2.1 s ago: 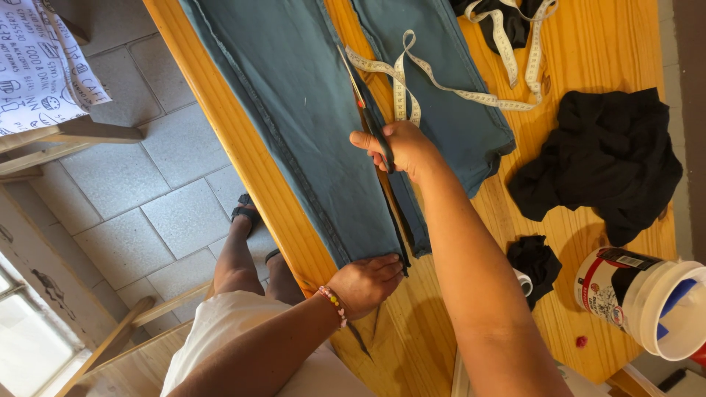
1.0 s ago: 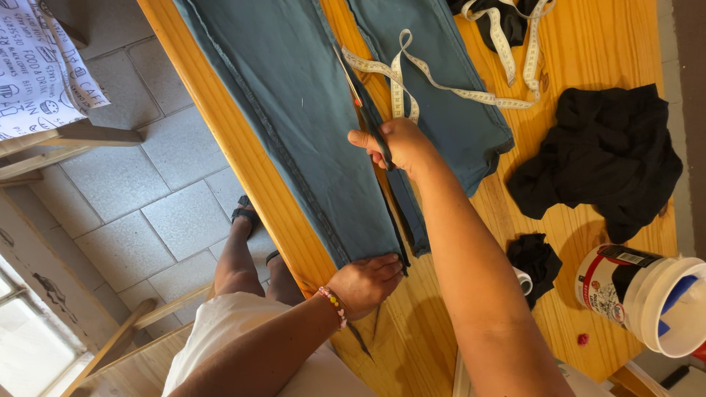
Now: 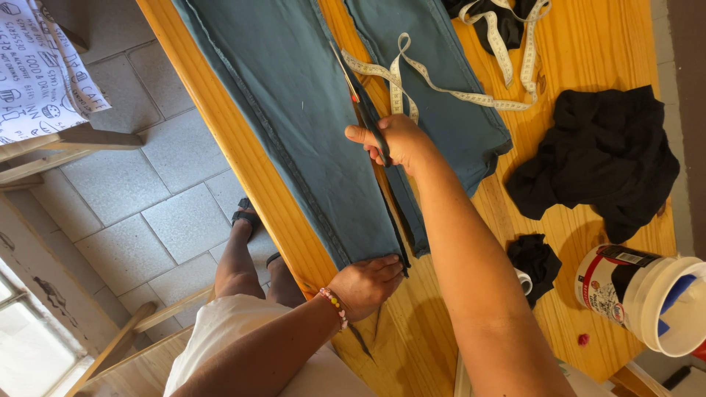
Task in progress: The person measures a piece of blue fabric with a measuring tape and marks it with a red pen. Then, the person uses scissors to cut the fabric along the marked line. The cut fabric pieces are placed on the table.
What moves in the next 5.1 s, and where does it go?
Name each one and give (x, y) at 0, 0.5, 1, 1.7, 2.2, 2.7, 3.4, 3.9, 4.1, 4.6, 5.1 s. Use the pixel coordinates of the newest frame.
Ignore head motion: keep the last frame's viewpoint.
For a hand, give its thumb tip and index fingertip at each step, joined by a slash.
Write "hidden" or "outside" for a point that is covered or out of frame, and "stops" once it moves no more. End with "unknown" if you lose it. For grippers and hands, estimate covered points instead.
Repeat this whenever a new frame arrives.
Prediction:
scissors with black and red handles: (357, 100) (369, 117) (361, 110) (357, 104) (361, 115) (361, 114) (356, 104) (355, 97) (351, 93) (351, 89) (348, 84)
left hand: (398, 281)/(402, 276) (379, 255)/(392, 242) (371, 212)/(365, 150) stops
right hand: (342, 130)/(367, 149) (357, 147)/(379, 165) (348, 139)/(371, 157) (345, 134)/(366, 154) (348, 143)/(370, 161) (355, 149)/(368, 161) (347, 138)/(364, 155) (347, 131)/(362, 146) (334, 124)/(359, 146) (334, 120)/(358, 143) (329, 113)/(355, 137)

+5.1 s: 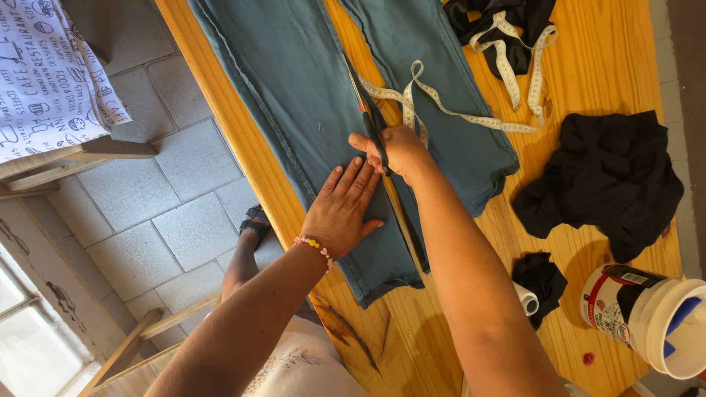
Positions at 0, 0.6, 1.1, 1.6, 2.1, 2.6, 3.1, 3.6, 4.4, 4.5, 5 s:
scissors with black and red handles: (364, 108) (361, 99) (359, 94) (360, 89) (414, 191) (433, 258) (431, 345) stops
left hand: (380, 226)/(379, 169) (379, 226)/(379, 168) (379, 226)/(378, 169) (379, 226)/(379, 169) (378, 227)/(378, 170) (376, 225)/(377, 169) (379, 226)/(375, 169) (377, 246)/(399, 207) (347, 101)/(368, 85) (354, 77)/(389, 52) (404, 102)/(403, 106)
right hand: (346, 136)/(369, 158) (342, 123)/(365, 147) (340, 117)/(364, 142) (339, 110)/(363, 137) (401, 221)/(420, 217) (419, 279)/(434, 277) (413, 378)/(433, 377) (421, 378)/(441, 374) (437, 249)/(455, 241) (453, 235)/(471, 229) (403, 156)/(430, 140)

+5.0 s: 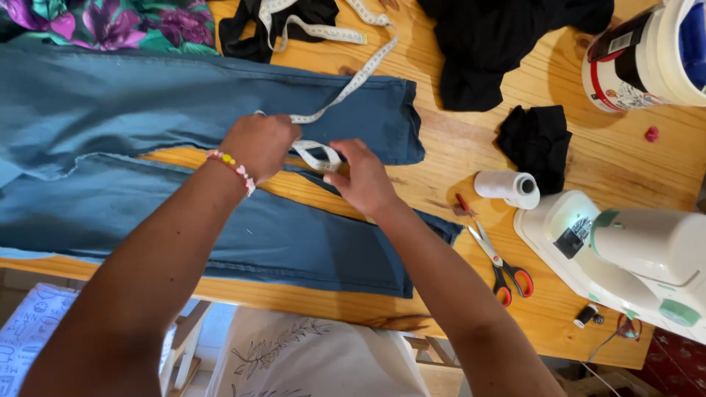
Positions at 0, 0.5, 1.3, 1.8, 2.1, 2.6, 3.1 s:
white measuring tape: (325, 110) (308, 22) (271, 36) stops
blue fabric trousers: (193, 171) (187, 153) (204, 170) (224, 166) (228, 169) (259, 177) (269, 182)
left hand: (282, 143)/(286, 145) (258, 51)/(279, 19) (146, 174)/(162, 170) (252, 152)/(264, 108) (255, 153)/(263, 106) (407, 133)/(409, 115) (408, 117)/(405, 116)
right hand: (325, 174)/(330, 142) (409, 151)/(422, 143) (413, 202)/(428, 198) (296, 156)/(324, 106) (383, 133)/(421, 101) (407, 201)/(420, 191) (407, 194)/(421, 201)

